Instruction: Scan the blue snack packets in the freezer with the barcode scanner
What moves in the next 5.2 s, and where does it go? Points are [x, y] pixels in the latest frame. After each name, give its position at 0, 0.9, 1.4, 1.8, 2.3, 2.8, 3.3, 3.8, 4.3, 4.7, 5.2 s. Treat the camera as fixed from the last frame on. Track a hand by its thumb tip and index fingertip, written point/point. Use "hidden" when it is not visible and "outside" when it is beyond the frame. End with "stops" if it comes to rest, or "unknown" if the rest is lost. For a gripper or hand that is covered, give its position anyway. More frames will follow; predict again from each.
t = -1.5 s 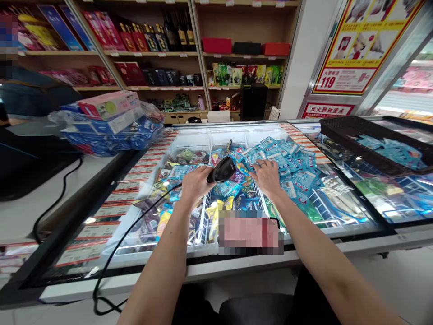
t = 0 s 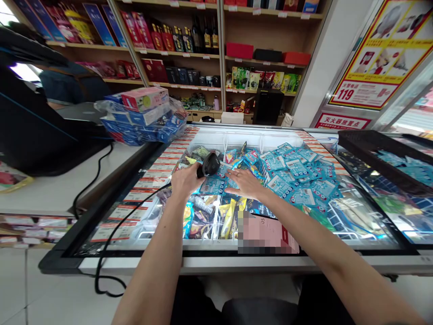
black barcode scanner: [209, 165] [243, 168] [244, 170] [245, 171] [248, 172] [247, 170] [243, 168] [241, 168] [237, 164] stops
blue snack packet: [231, 182] [259, 175] [264, 169] [274, 160] [273, 160] [272, 161] [283, 157] stops
blue snack packet: [212, 185] [212, 185] [212, 185] [212, 185] [212, 185] [212, 185] [212, 185] [212, 185] [212, 185] [212, 185] [253, 186]
left hand: [204, 176]/[199, 169] [237, 177]/[234, 170] [237, 177]/[235, 172] [237, 178]/[236, 172] [238, 180]/[238, 174] [239, 180]/[237, 173] [236, 177]/[234, 170] [234, 176]/[232, 168] [231, 174]/[229, 164] stops
right hand: [225, 191]/[225, 174] [256, 182]/[260, 172] [270, 172]/[265, 169] [276, 166]/[277, 159] [281, 164]/[282, 162] [281, 165]/[282, 163] [290, 163]/[289, 159] [285, 166]/[286, 160] [268, 177]/[263, 174] [258, 194]/[248, 188] [259, 188]/[261, 175]

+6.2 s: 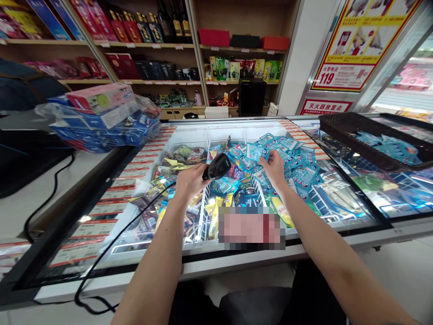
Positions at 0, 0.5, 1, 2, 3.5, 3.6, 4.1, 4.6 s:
black barcode scanner: [218, 167] [225, 171] [227, 172] [227, 171] [200, 158] [202, 159] [209, 163] [218, 167]
blue snack packet: hidden hidden hidden hidden [224, 173] [225, 172] [233, 172] [251, 154]
left hand: [210, 177]/[209, 169] [214, 180]/[216, 172] [215, 181]/[218, 173] [215, 182]/[216, 173] [198, 170]/[191, 163] [199, 170]/[193, 164] [204, 174]/[200, 167] [210, 178]/[209, 169]
right hand: [261, 157]/[264, 153] [265, 155]/[269, 164] [265, 157]/[266, 154] [266, 158]/[268, 151] [234, 177]/[229, 173] [236, 174]/[232, 164] [234, 183]/[238, 167] [260, 158]/[260, 152]

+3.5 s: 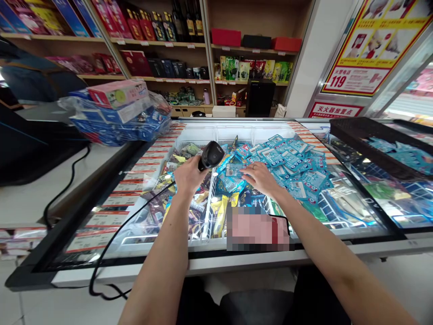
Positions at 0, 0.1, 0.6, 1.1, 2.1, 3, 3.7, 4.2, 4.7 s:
black barcode scanner: [211, 155] [213, 156] [220, 161] [228, 166] [235, 168] [237, 169] [237, 169] [235, 168] [245, 164]
blue snack packet: [233, 172] [235, 171] [242, 172] [261, 154] [269, 151] [268, 150] [275, 148] [279, 152] [275, 152]
left hand: [208, 167]/[202, 160] [210, 168]/[203, 161] [214, 172]/[210, 164] [220, 176]/[219, 167] [222, 179]/[225, 170] [223, 178]/[226, 170] [223, 179]/[226, 170] [227, 179]/[228, 168] [236, 175]/[240, 158]
right hand: [243, 177]/[239, 172] [245, 174]/[242, 164] [243, 183]/[247, 166] [270, 158]/[270, 153] [278, 155]/[277, 150] [278, 156]/[277, 150] [283, 155]/[282, 147] [288, 156]/[287, 147] [281, 156]/[283, 145]

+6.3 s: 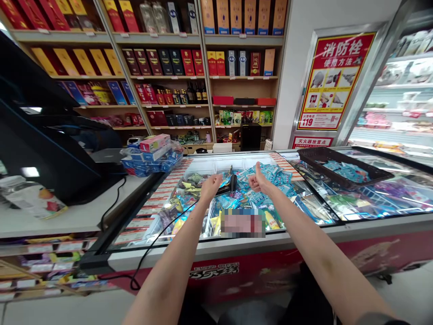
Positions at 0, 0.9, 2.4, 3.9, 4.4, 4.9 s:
black barcode scanner: [230, 185] [235, 177] [297, 148] [254, 172] [253, 174] [250, 176]
right hand: [258, 163]/[253, 183] [254, 192]/[253, 183] [289, 157]/[294, 156] [257, 182]/[259, 181] [256, 183]/[257, 182] [255, 185]/[256, 184]

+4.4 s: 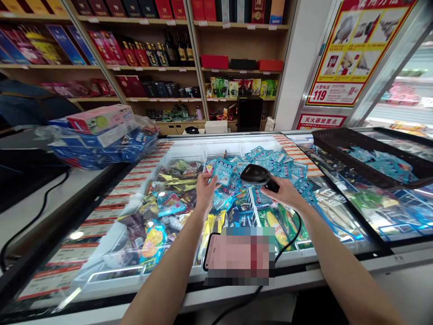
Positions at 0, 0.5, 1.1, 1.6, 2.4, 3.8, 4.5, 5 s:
black barcode scanner: [258, 176] [254, 179] [253, 181] [255, 178] [261, 172] [260, 175] [250, 174] [247, 181]
blue snack packet: [223, 172] [218, 168] [217, 169] [212, 167] [188, 176] [188, 183] stops
left hand: [218, 176]/[213, 174] [216, 175]/[214, 174] [217, 175]/[213, 175] [212, 174]/[208, 175] [181, 180]/[178, 179] unknown
right hand: [262, 191]/[263, 187] [260, 194]/[260, 188] [259, 195]/[259, 190] [261, 192]/[260, 185] [265, 186]/[266, 182] [266, 189]/[265, 182] [258, 189]/[258, 183] [252, 196]/[254, 191]

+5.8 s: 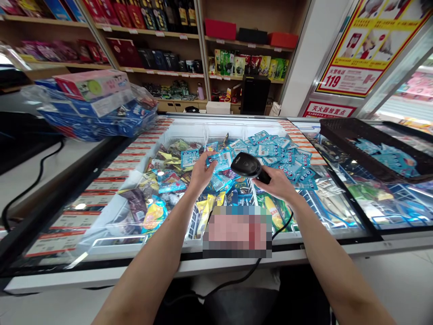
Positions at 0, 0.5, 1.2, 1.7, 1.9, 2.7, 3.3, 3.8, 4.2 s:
black barcode scanner: [248, 166] [248, 167] [247, 167] [252, 163] [255, 161] [260, 156] stops
blue snack packet: [221, 161] [220, 161] [220, 161] [202, 159] [195, 156] [188, 164] stops
blue snack packet: hidden hidden hidden hidden hidden hidden [234, 168] [235, 164] [233, 155]
left hand: [217, 161]/[216, 155] [214, 161]/[213, 156] [214, 162]/[213, 156] [197, 160]/[193, 152] [203, 162]/[202, 153] [230, 170]/[235, 156] [234, 173]/[238, 161] [242, 159]/[232, 158] [230, 160]/[223, 156]
right hand: [254, 180]/[255, 174] [253, 180]/[255, 175] [253, 181]/[254, 177] [257, 178]/[258, 171] [258, 175]/[260, 171] [264, 169]/[266, 166] stops

